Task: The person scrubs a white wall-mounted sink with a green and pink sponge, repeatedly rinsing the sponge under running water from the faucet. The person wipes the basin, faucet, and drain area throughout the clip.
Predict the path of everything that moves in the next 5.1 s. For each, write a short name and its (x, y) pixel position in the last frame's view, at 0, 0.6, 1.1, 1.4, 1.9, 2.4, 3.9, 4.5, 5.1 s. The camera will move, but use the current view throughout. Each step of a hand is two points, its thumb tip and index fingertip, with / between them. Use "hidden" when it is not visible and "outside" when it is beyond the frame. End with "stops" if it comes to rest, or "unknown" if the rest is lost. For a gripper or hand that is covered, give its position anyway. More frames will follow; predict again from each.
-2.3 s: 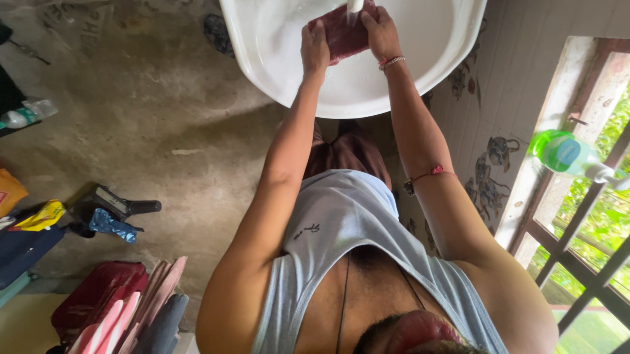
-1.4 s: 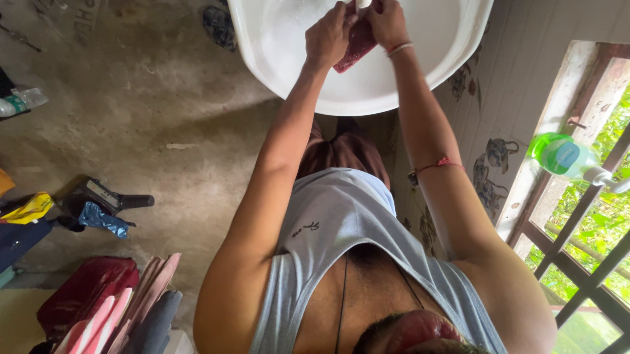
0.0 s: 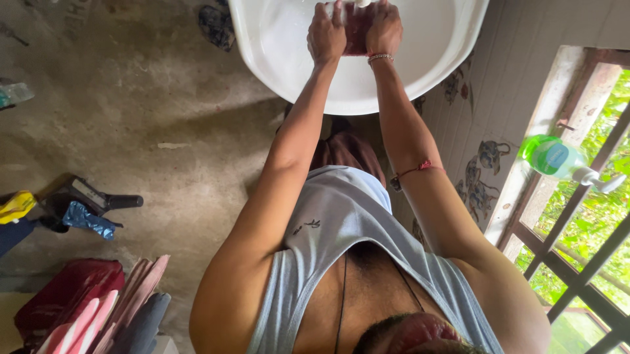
green and pink scrub sponge: (355, 29) (358, 31) (365, 25) (356, 27) (337, 74) (320, 56) (383, 83) (306, 38) (397, 44)
left hand: outside/(327, 4) (340, 10)/(327, 9) (350, 14)/(355, 9) (327, 22)/outside (252, 27)/outside stops
right hand: outside/(380, 10) (366, 12)/(376, 7) (372, 7)/(370, 7) (367, 6)/outside (326, 68)/(318, 55) (312, 51)/(309, 36) (379, 78)/(366, 72) (308, 35)/(310, 13) (384, 58)/(377, 42)

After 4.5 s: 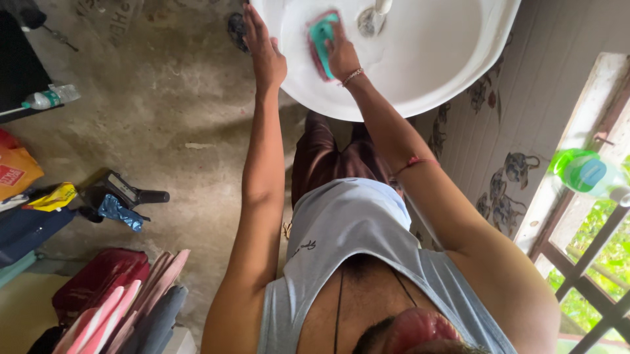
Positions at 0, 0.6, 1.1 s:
green and pink scrub sponge: (326, 45) (418, 51) (308, 60)
right hand: (328, 42)/(331, 21) (405, 64)/(399, 48) (317, 60)/(319, 45)

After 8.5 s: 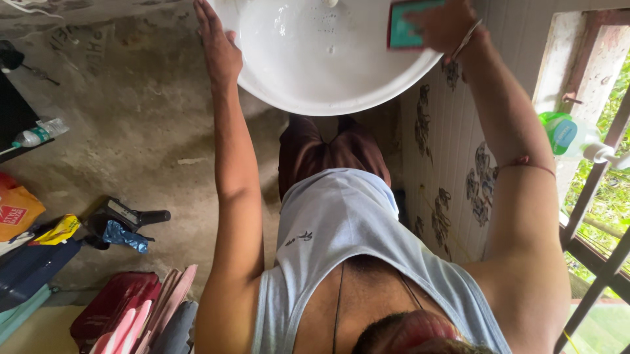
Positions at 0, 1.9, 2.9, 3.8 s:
green and pink scrub sponge: (416, 24) hidden (254, 20) outside
left hand: (232, 33)/(201, 1) (225, 43)/(212, 23) (214, 25)/outside (214, 29)/(205, 1)

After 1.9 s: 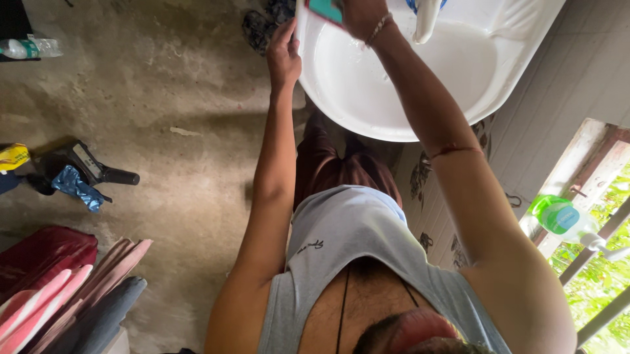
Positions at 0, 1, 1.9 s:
green and pink scrub sponge: hidden (333, 31) outside
left hand: (294, 40)/(294, 18) (290, 21)/outside (291, 24)/outside

